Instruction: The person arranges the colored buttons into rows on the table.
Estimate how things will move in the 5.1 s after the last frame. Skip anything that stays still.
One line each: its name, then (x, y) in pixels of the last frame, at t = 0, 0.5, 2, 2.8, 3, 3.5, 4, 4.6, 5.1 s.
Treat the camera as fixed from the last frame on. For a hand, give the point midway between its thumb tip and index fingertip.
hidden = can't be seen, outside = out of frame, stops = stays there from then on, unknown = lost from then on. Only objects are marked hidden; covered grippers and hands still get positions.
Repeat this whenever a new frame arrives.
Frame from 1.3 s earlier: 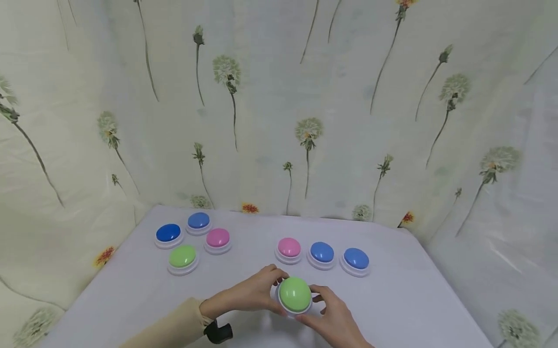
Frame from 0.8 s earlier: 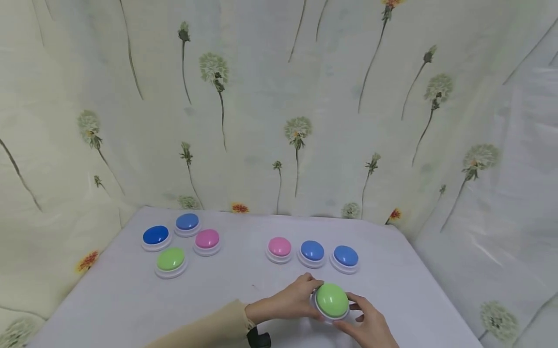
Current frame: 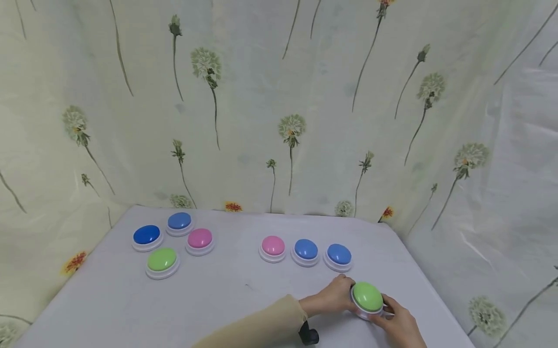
green button with white base: (367, 298) (376, 285) (375, 262) stops
left hand: (366, 295) (375, 287) (366, 275) (285, 261) (260, 264) (208, 271) (162, 237) (159, 251) (169, 255)
right hand: (380, 300) (391, 288) (385, 256) (317, 259) (293, 264) (253, 267) (227, 238) (193, 255) (181, 256)

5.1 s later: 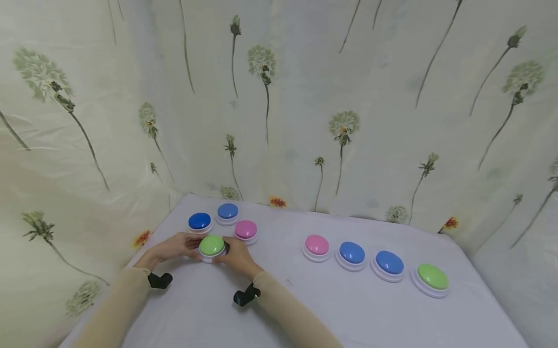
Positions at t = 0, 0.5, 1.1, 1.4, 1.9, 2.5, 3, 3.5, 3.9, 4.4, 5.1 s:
green button with white base: (212, 246) (220, 247) (263, 251) (286, 258) (317, 265) (318, 279) stops
left hand: (218, 244) (229, 245) (270, 248) (293, 256) (321, 264) (323, 278) (322, 279) (312, 264) (292, 263) (252, 234) (236, 221)
right hand: (229, 246) (237, 247) (278, 251) (301, 259) (329, 266) (330, 279) (330, 281) (336, 269) (330, 269) (310, 240) (280, 219)

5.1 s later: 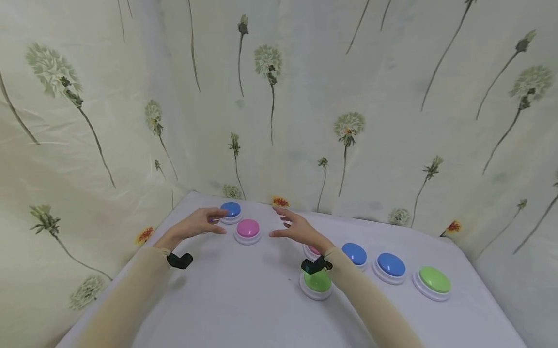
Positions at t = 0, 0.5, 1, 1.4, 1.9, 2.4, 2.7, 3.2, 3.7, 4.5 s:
pink button with white base: (248, 229) (248, 229) (248, 229) (250, 230) (261, 223) (280, 243) (304, 256) (353, 270) (367, 281) (358, 290)
left hand: (239, 220) (247, 226) (254, 228) (257, 228) (267, 223) (286, 242) (308, 255) (355, 270) (369, 281) (361, 287)
right hand: (283, 218) (271, 226) (263, 229) (265, 228) (274, 224) (293, 244) (317, 256) (364, 272) (378, 281) (369, 290)

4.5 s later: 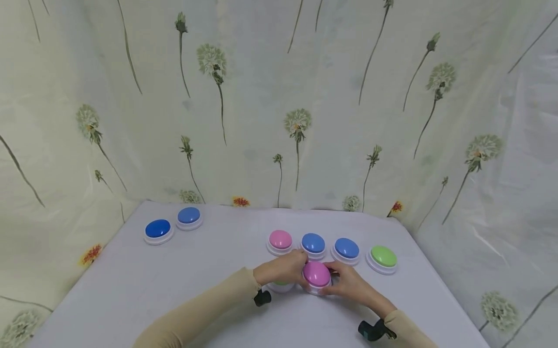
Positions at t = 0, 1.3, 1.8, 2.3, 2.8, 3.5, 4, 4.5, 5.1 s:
dark blue button with white base: (158, 229) (158, 229) (158, 229) (158, 229) (158, 229) (156, 229) (154, 236) (156, 241) (160, 243)
left hand: (320, 273) (260, 249) (211, 254) (164, 234) (153, 232) (170, 225) (168, 232) (171, 237) (170, 240)
right hand: (327, 275) (301, 255) (250, 256) (214, 234) (190, 234) (185, 235) (178, 236) stops

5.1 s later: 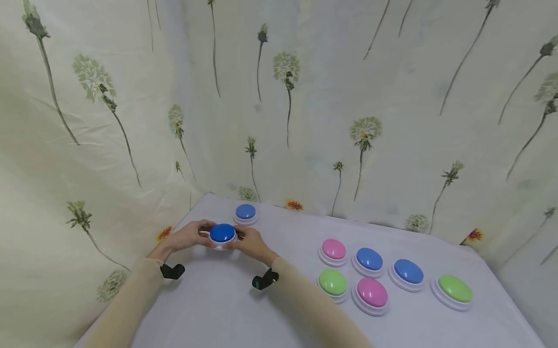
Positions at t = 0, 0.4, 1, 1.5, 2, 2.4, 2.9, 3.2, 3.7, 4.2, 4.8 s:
dark blue button with white base: (222, 234) (240, 238) (285, 261) (333, 284) (385, 335) (420, 347) (423, 316) (421, 311) (418, 310) stops
left hand: (231, 232) (247, 236) (289, 259) (338, 282) (392, 332) (421, 342) (422, 313) (420, 308) (420, 309) (399, 292) (328, 279)
right hand: (239, 233) (255, 237) (299, 260) (348, 285) (398, 332) (432, 345) (436, 317) (433, 310) (432, 308) (410, 289) (362, 272)

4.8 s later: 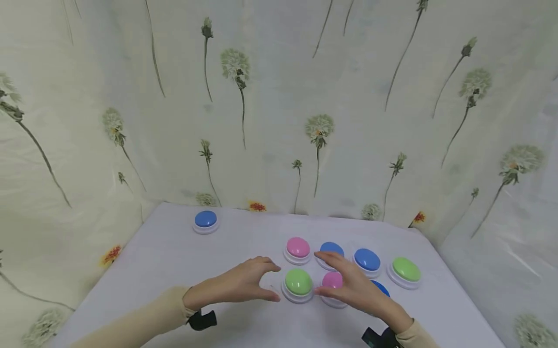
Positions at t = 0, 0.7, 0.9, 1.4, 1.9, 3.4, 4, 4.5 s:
light blue button with white base: (206, 220) (206, 220) (206, 220) (206, 220) (205, 220) (211, 231) (231, 251) (273, 274)
left hand: (292, 279) (231, 254) (220, 246) (205, 227) (207, 222) (219, 232) (237, 252) (278, 274)
right hand: (324, 268) (275, 254) (262, 244) (238, 225) (228, 222) (231, 231) (251, 251) (290, 272)

